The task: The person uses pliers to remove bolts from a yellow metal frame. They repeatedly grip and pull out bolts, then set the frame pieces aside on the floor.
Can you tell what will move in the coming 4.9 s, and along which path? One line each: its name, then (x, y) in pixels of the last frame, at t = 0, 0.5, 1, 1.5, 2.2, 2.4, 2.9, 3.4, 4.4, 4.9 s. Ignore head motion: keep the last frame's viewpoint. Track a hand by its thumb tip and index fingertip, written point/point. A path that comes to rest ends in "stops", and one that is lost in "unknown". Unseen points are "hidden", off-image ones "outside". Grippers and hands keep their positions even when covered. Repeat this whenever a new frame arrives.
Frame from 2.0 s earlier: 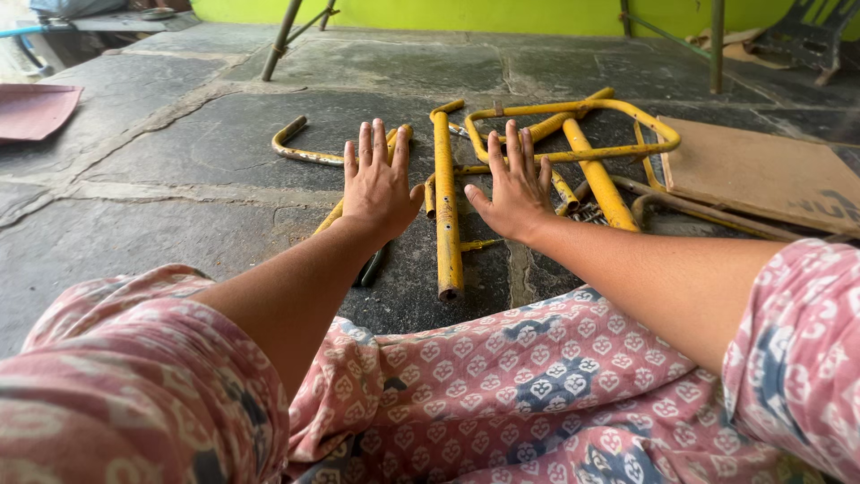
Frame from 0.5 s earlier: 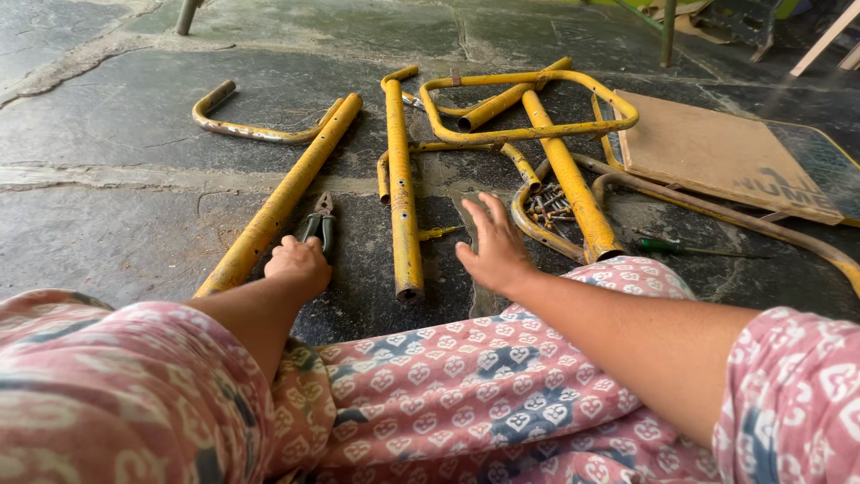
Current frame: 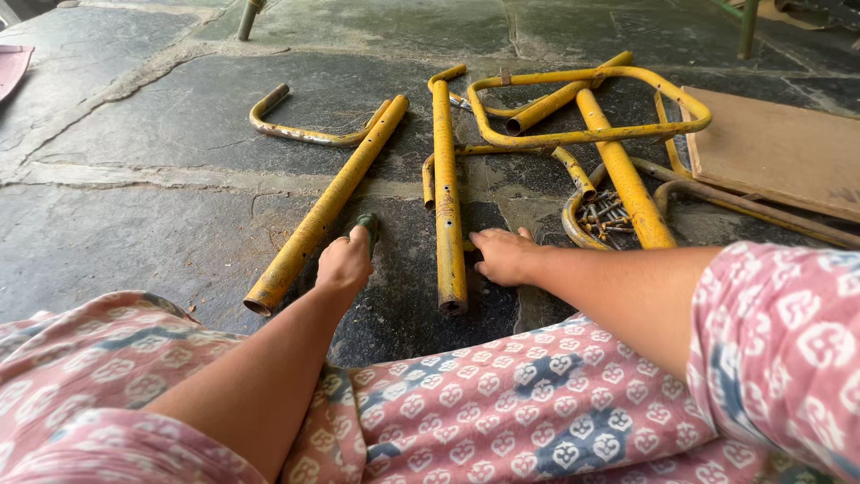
green-handled pliers: (364, 231) (381, 229) (420, 237) (511, 216) (513, 210) (512, 211) (518, 227) (550, 208) (442, 203) (456, 215)
thick yellow tube with bolted U-shaped arm: (343, 186) (343, 186) (343, 186) (343, 186) (350, 169) (347, 167) (366, 165) (381, 236) (298, 238) (315, 258)
small yellow screwdriver: (469, 245) (548, 238) (571, 246) stops
left hand: (358, 230)/(365, 256) (382, 232)/(372, 257) (418, 248)/(404, 265) (424, 236)/(409, 214) (353, 201)/(319, 193) (347, 201)/(315, 187) (324, 231)/(304, 209) (286, 258)/(294, 238) (234, 255)/(247, 238) (248, 280)/(255, 260)
right hand: (481, 269)/(476, 235) (572, 265)/(573, 265) (475, 247)/(460, 276) (504, 239)/(494, 227) (516, 241)/(506, 233) (517, 242)/(506, 233) (510, 239)/(511, 245) (527, 220)/(529, 221) (426, 218)/(442, 210) (440, 232)/(459, 224)

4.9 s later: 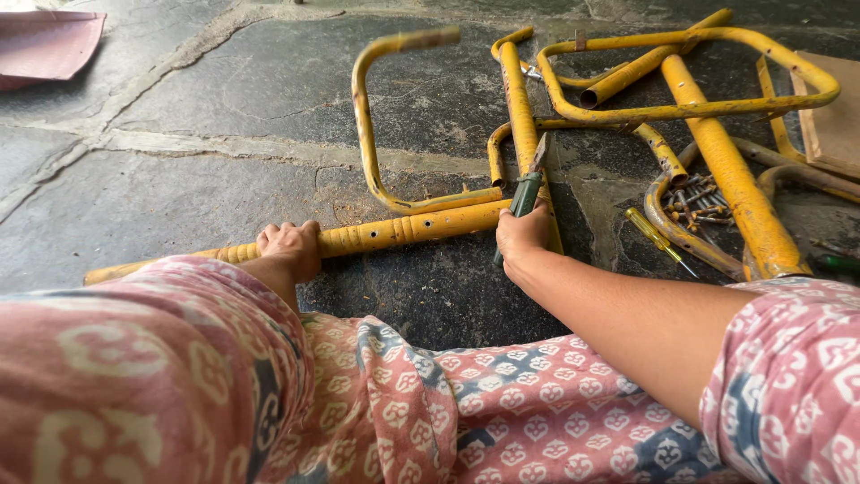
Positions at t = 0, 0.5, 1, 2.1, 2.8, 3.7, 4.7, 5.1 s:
green-handled pliers: (525, 192) (532, 193) (512, 204) (492, 251) (483, 252) (472, 217) (435, 205) (451, 205)
thick yellow tube with bolted U-shaped arm: (376, 234) (381, 233) (380, 232) (362, 265) (367, 267) stops
left hand: (310, 253)/(316, 234) (380, 205)/(376, 207) (384, 145)/(381, 167) (374, 172)/(370, 184) (377, 172)/(378, 185) (378, 172)/(379, 183) (376, 171)/(374, 175) (377, 170)/(375, 176)
right hand: (503, 210)/(524, 202) (506, 211)/(529, 204) (503, 221)/(514, 223) (520, 289)/(513, 271) (500, 277)/(499, 266) (522, 234)/(533, 204) (490, 191)/(478, 180) (507, 183)/(444, 180)

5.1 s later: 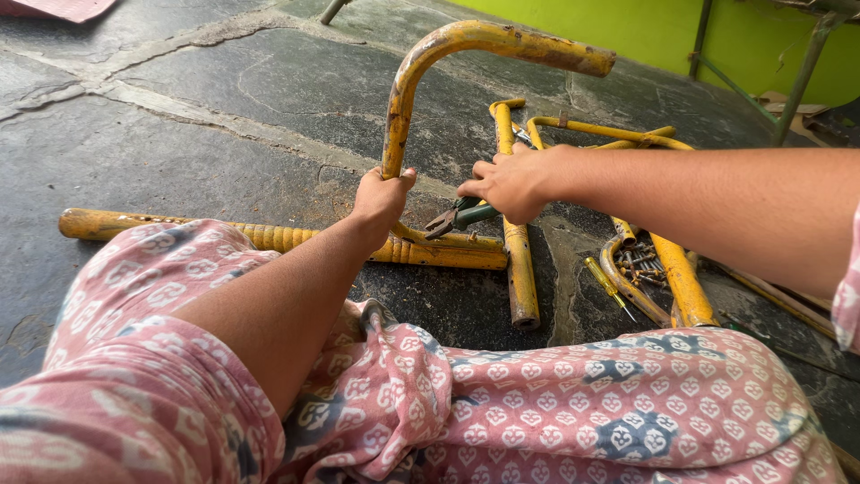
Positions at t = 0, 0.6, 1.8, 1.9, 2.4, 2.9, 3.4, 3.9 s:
thick yellow tube with bolted U-shaped arm: (387, 243) (390, 244) (389, 245) (389, 245) (390, 246) (385, 252) (387, 261) (395, 280)
left hand: (411, 172)/(404, 178) (412, 173)/(403, 180) (410, 176)/(402, 183) (411, 175)/(401, 181) (410, 176)/(403, 186) (407, 181)/(397, 187) (408, 212)/(408, 202) (427, 212)/(412, 228)
right hand: (515, 207)/(463, 194) (501, 202)/(466, 186) (497, 205)/(475, 202) (497, 205)/(477, 207) (484, 227)/(484, 201) (484, 205)/(469, 189) (488, 201)/(467, 184) (505, 222)/(468, 198)

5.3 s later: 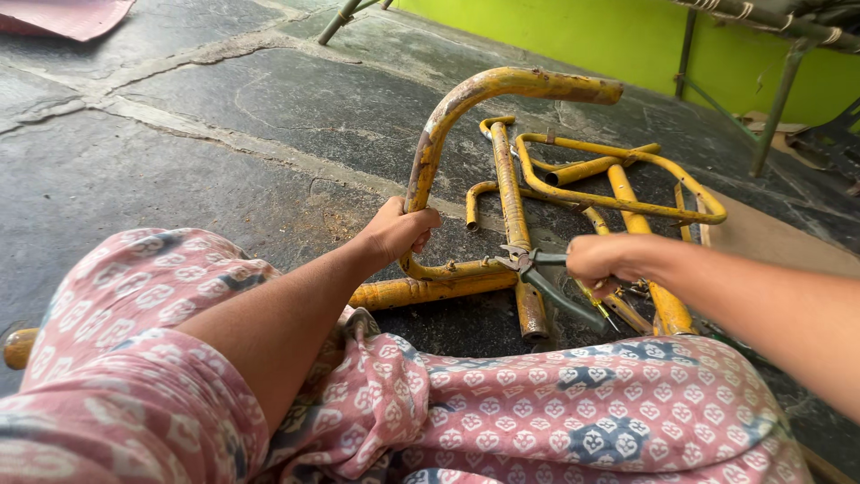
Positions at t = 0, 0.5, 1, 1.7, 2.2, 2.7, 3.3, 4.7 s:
green-handled pliers: (546, 276) (550, 317) (533, 326) (508, 266) (533, 272) (536, 212) (518, 208) (506, 195)
left hand: (437, 221)/(422, 234) (441, 220)/(427, 234) (441, 219)/(430, 232) (438, 216)/(426, 228) (440, 214)/(428, 227) (438, 210)/(424, 224) (438, 209)/(427, 224) (439, 204)/(431, 216)
right hand: (584, 275)/(573, 275) (576, 329)/(539, 315) (565, 318)/(544, 298) (522, 244)/(514, 249) (537, 267)/(544, 236) (538, 209)/(551, 170) (514, 204)/(526, 162) (506, 193)/(483, 170)

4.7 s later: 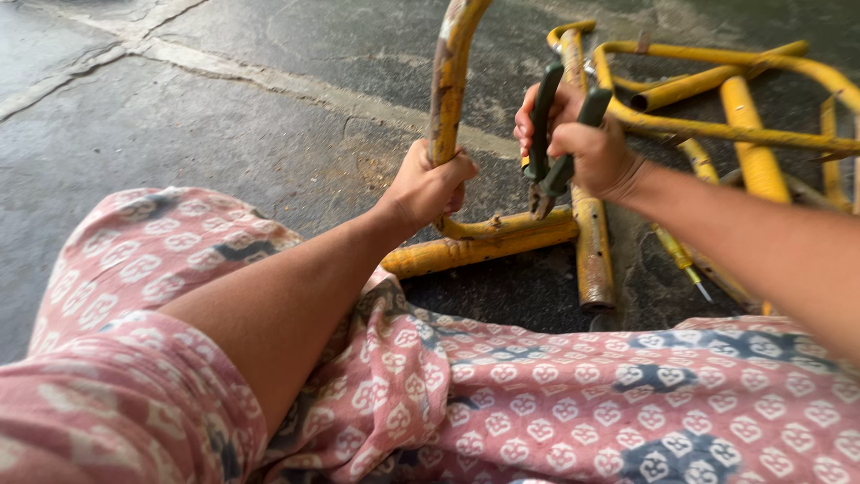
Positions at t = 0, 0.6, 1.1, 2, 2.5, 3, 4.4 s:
green-handled pliers: (558, 148) (597, 147) (569, 156) (565, 155) (560, 154) (557, 145) (551, 166)
right hand: (558, 146)/(528, 116) (599, 106)/(582, 68) (581, 151)/(552, 95) (561, 145)/(537, 96) (554, 133)/(531, 114) (570, 134)/(531, 120) (546, 87)/(600, 106)

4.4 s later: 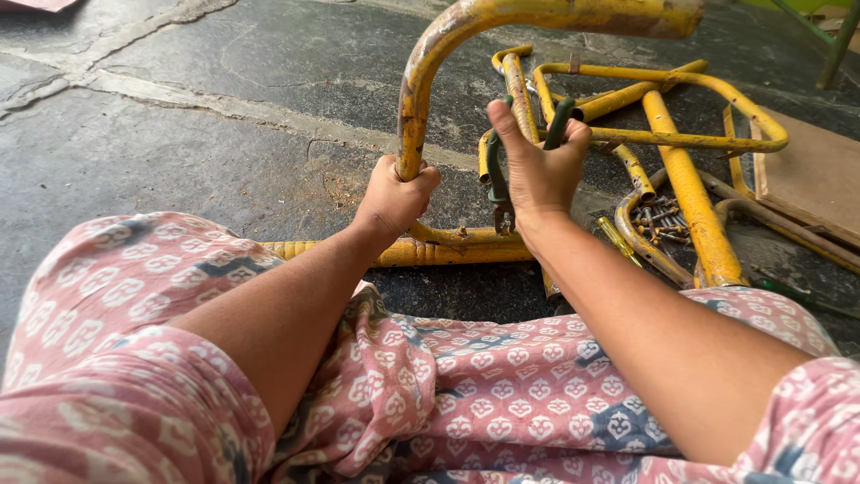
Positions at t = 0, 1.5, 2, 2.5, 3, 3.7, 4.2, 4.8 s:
green-handled pliers: (511, 172) (517, 168) (510, 172) (518, 168) (514, 172) (514, 164) (519, 167) (588, 193)
right hand: (502, 104)/(548, 120) (514, 101)/(561, 127) (493, 125)/(548, 121) (510, 101)/(563, 125) (504, 105)/(554, 127) (493, 150)/(519, 138) (541, 161)/(489, 137) (606, 177)/(575, 166)

